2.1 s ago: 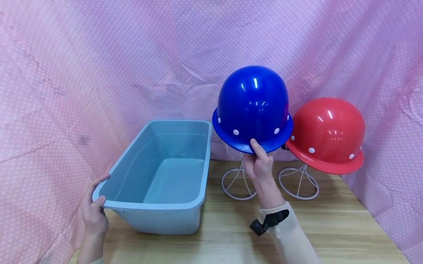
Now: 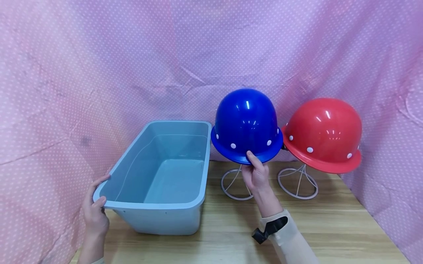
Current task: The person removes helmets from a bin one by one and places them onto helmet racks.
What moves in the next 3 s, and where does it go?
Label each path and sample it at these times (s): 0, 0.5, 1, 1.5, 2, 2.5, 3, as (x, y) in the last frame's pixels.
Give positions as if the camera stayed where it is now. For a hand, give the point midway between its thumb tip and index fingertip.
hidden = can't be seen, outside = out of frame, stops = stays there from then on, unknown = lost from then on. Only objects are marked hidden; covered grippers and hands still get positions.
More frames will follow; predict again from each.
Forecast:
right hand: (251, 147) (250, 150) (250, 153) (252, 155) (245, 159) (242, 158) (246, 156)

